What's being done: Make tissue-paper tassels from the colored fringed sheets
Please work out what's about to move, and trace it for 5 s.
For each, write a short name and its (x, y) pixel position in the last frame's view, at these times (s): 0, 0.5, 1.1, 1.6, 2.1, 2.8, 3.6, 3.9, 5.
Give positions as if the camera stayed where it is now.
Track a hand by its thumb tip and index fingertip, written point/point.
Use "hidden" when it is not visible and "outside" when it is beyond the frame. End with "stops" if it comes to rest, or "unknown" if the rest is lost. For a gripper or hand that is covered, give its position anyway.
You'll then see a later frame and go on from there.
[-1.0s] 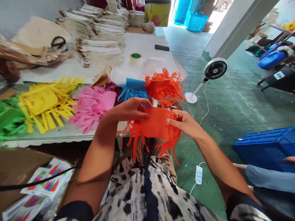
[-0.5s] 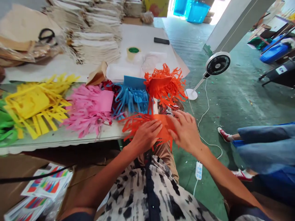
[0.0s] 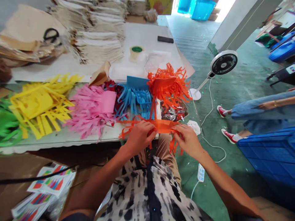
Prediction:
orange fringed tissue sheet: (162, 126) (163, 125) (168, 127) (166, 124) (162, 130) (164, 130) (167, 130) (164, 130) (164, 133)
left hand: (156, 131)/(156, 132) (154, 122)/(151, 123) (162, 128)/(168, 122) (166, 141)/(169, 131) (152, 133)/(153, 129) (155, 129)/(153, 131) (159, 130)/(164, 126) (153, 133)/(159, 132) (157, 131)/(154, 132)
right hand: (174, 132)/(171, 131) (171, 124)/(173, 126) (171, 124)/(174, 125) (174, 135)/(169, 126) (171, 141)/(167, 135) (172, 130)/(175, 133) (173, 128)/(174, 124) (173, 140)/(168, 131) (173, 134)/(173, 136)

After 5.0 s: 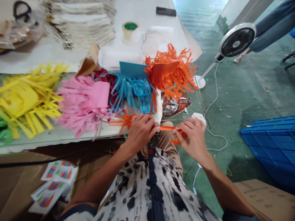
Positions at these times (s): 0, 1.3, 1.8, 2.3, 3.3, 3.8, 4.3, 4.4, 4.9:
orange fringed tissue sheet: (166, 128) (172, 129) (169, 127) (168, 127) (160, 124) (162, 126) (158, 130) (159, 136) (162, 142)
left hand: (158, 126)/(155, 127) (167, 133)/(169, 132) (166, 127)/(164, 128) (159, 125)/(158, 125) (160, 123)/(157, 122) unknown
right hand: (176, 129)/(176, 131) (176, 135)/(173, 129) (172, 129)/(174, 127) (177, 128)/(176, 129) (163, 135)/(161, 126) (164, 136)/(162, 126) (166, 136)/(164, 133) (167, 138)/(165, 135) (171, 139)/(162, 138)

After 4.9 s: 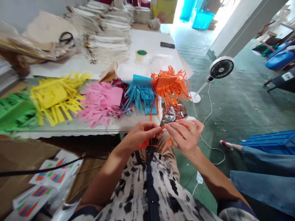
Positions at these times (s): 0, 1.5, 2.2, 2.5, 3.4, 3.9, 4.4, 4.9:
orange fringed tissue sheet: (162, 130) (169, 135) (163, 137) (161, 140) (135, 129) (132, 130) stops
left hand: (163, 128)/(161, 136) (181, 123)/(177, 125) (176, 124)/(172, 123) (173, 126)/(171, 124) (139, 110)/(139, 113) (139, 113)/(139, 115) (138, 111)/(139, 114) (133, 112)/(134, 113)
right hand: (169, 129)/(163, 128) (180, 116)/(178, 121) (178, 115)/(174, 119) (172, 120)/(171, 123) (140, 65)/(139, 68) (140, 78)/(139, 78) (139, 71)/(138, 71) (140, 99)/(139, 99)

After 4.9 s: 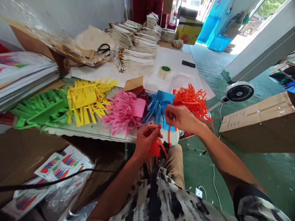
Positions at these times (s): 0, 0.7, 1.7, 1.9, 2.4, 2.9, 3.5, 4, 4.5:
orange fringed tissue sheet: (155, 146) (172, 170) (172, 167) (172, 169) (178, 165) (200, 130) (201, 118) (205, 122) (205, 122)
left hand: (161, 129)/(160, 129) (192, 162)/(189, 160) (197, 168)/(191, 163) (199, 171)/(188, 160) (195, 164)/(192, 166) (195, 133)/(192, 136) (179, 109)/(177, 111) (180, 105)/(178, 108) (178, 103)/(178, 106)
right hand: (167, 117)/(167, 117) (199, 159)/(200, 161) (197, 163)/(198, 166) (195, 164)/(195, 165) (201, 160)/(200, 163) (229, 124)/(222, 121) (195, 125)/(191, 125) (192, 130)/(190, 132) (186, 109)/(184, 110)

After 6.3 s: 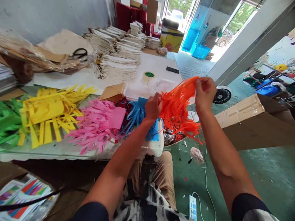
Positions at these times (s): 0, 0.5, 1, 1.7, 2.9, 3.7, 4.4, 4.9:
orange fringed tissue sheet: (179, 98) (260, 111) (201, 204) (168, 215) (164, 153) (163, 152) (168, 153) (162, 152)
left hand: (160, 102)/(162, 97) (173, 100)/(177, 94) outside/(201, 188) (170, 207)/(167, 184) (158, 160)/(159, 162) (155, 149)/(150, 152) (161, 154)/(167, 151) (149, 159)/(152, 159)
right hand: (196, 79)/(194, 79) (261, 124)/(266, 122) outside (193, 214)/(196, 208) (172, 169)/(169, 158) (170, 152)/(175, 161) (170, 150)/(175, 156) (170, 168)/(166, 160)

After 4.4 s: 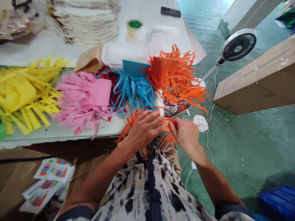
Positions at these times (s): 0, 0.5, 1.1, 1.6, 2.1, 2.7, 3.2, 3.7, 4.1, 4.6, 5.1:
orange fringed tissue sheet: (167, 125) (159, 124) (161, 127) (160, 125) (159, 123) (163, 124) (159, 130) (157, 132) (157, 131) (158, 131) (158, 134)
left hand: (159, 126)/(165, 123) (146, 132)/(150, 132) (156, 136)/(160, 131) (154, 127)/(151, 128) (151, 120)/(148, 122) (159, 126)/(161, 126) (153, 135)/(153, 132) (150, 135)/(151, 137) (148, 130)/(146, 131) (147, 136)/(154, 135) (155, 136)/(155, 136)
right hand: (169, 121)/(175, 126) (170, 138)/(165, 131) (168, 136)/(165, 129) (168, 125)/(171, 127) (168, 121)/(172, 125) (172, 131)/(166, 124) (167, 135)/(165, 134) (169, 135)/(165, 135) (166, 129)/(169, 131) (172, 136)/(164, 132) (167, 135)/(163, 135)

